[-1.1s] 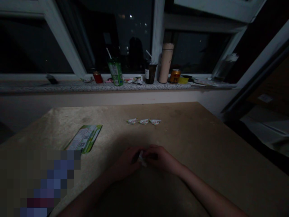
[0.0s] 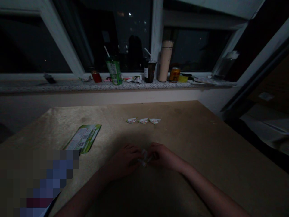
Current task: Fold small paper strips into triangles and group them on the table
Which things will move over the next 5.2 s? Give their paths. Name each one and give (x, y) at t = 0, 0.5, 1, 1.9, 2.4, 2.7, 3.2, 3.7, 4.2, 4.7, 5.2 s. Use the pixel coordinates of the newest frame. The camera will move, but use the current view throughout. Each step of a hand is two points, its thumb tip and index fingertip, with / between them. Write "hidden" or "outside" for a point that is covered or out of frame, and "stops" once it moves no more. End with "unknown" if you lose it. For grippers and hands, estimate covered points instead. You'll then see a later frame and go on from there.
small folded printed paper: (144, 158) (144, 156) (144, 156) (144, 153) (143, 152) (143, 152) (143, 153) (142, 152) (142, 152) (143, 151) (144, 150)
left hand: (140, 163)/(146, 160) (139, 162)/(143, 165) (138, 161)/(142, 164) (142, 157)/(143, 155) (140, 153)/(138, 153) (141, 153)/(137, 153) (138, 151)/(137, 153) (151, 177)/(149, 158) (154, 181)/(148, 159) (154, 179)/(146, 157) (154, 176)/(148, 156)
right hand: (149, 163)/(147, 160) (148, 164)/(146, 162) (148, 166)/(146, 163) (146, 153)/(146, 155) (145, 150)/(145, 152) (146, 149)/(148, 149) (149, 150)/(148, 151) (147, 151)/(146, 151) (148, 150)/(147, 151) (147, 149)/(147, 150) (147, 150)/(151, 152)

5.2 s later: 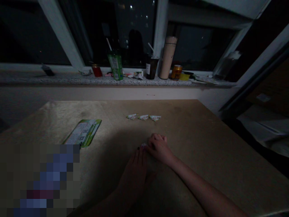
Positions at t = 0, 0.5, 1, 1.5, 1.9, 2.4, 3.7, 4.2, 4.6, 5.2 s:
right hand: (146, 146)/(150, 148) (148, 148)/(152, 148) (151, 148)/(152, 145) (151, 150)/(152, 147) (150, 150)/(151, 147) (149, 149)/(152, 147) (147, 149)/(150, 148) (146, 150)/(150, 148) (147, 150)/(151, 147) (151, 150)/(154, 146)

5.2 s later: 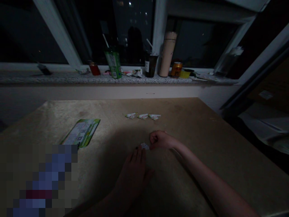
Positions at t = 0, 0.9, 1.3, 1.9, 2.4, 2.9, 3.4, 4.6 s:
small folded printed paper: (144, 146) (145, 147) (144, 147) (143, 142) (141, 142) (140, 143) (139, 144) (138, 148)
left hand: (151, 168)/(146, 151) (152, 173)/(145, 150) (143, 153)/(143, 144) (142, 145)/(143, 142) (142, 147)/(144, 140) (141, 148)/(146, 142) (137, 146)/(137, 141) (142, 155)/(139, 153)
right hand: (151, 150)/(154, 145) (150, 149)/(153, 145) (150, 148)/(152, 145) (148, 147)/(148, 143) (141, 146)/(141, 142) (142, 145)/(138, 143) (143, 144)/(138, 143) (141, 151)/(148, 154)

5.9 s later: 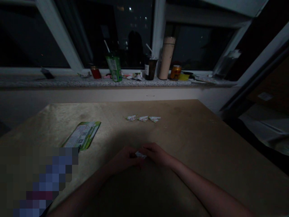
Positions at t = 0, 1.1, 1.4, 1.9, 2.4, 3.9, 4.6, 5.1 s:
small folded printed paper: (140, 155) (138, 151) (137, 154) (139, 157) (143, 158) (139, 146) (139, 148) hidden
left hand: (144, 161)/(141, 166) (143, 156)/(137, 166) (143, 161)/(136, 169) (144, 163)/(136, 170) (143, 153)/(139, 166) (142, 148)/(140, 151) (142, 149)/(144, 151) (141, 149)/(144, 150)
right hand: (139, 150)/(144, 157) (138, 146)/(141, 157) (137, 149)/(139, 161) (138, 150)/(140, 163) (140, 147)/(141, 160) (141, 145)/(141, 148) stops

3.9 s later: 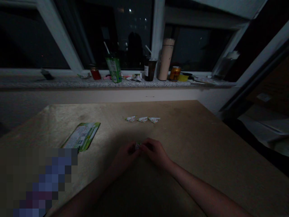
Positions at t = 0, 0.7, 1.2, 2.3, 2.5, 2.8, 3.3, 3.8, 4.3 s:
small folded printed paper: (139, 146) (139, 149) hidden hidden hidden (141, 155) stops
left hand: (141, 149)/(139, 152) (142, 150)/(144, 152) (140, 150)/(144, 151) (138, 151)/(142, 148) (139, 151)/(142, 149) (137, 151)/(142, 148) (137, 152)/(142, 152) (137, 153)/(140, 154) (137, 151)/(142, 150)
right hand: (141, 146)/(141, 149) (141, 146)/(141, 149) (140, 148)/(140, 149) (143, 148)/(140, 149) (143, 149)/(140, 149) (142, 150)/(138, 148) (143, 151)/(138, 149) (142, 153)/(139, 153) (144, 151)/(140, 152)

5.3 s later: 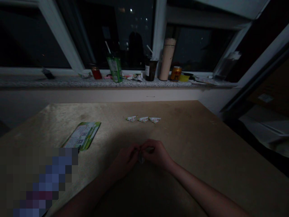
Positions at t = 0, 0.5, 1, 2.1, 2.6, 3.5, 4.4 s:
small folded printed paper: (141, 157) (141, 153) (142, 150) (139, 145) (139, 144) (136, 142) (139, 143)
left hand: (137, 152)/(141, 152) (135, 147)/(140, 147) (142, 156)/(141, 150) (140, 149)/(133, 148) (139, 147)/(131, 148) (137, 142)/(133, 135) (139, 145)/(140, 147)
right hand: (143, 153)/(140, 154) (147, 147)/(143, 147) (145, 144)/(146, 144) (147, 143)/(144, 145) (148, 142)/(145, 144) (146, 141)/(144, 143) (142, 144)/(143, 148)

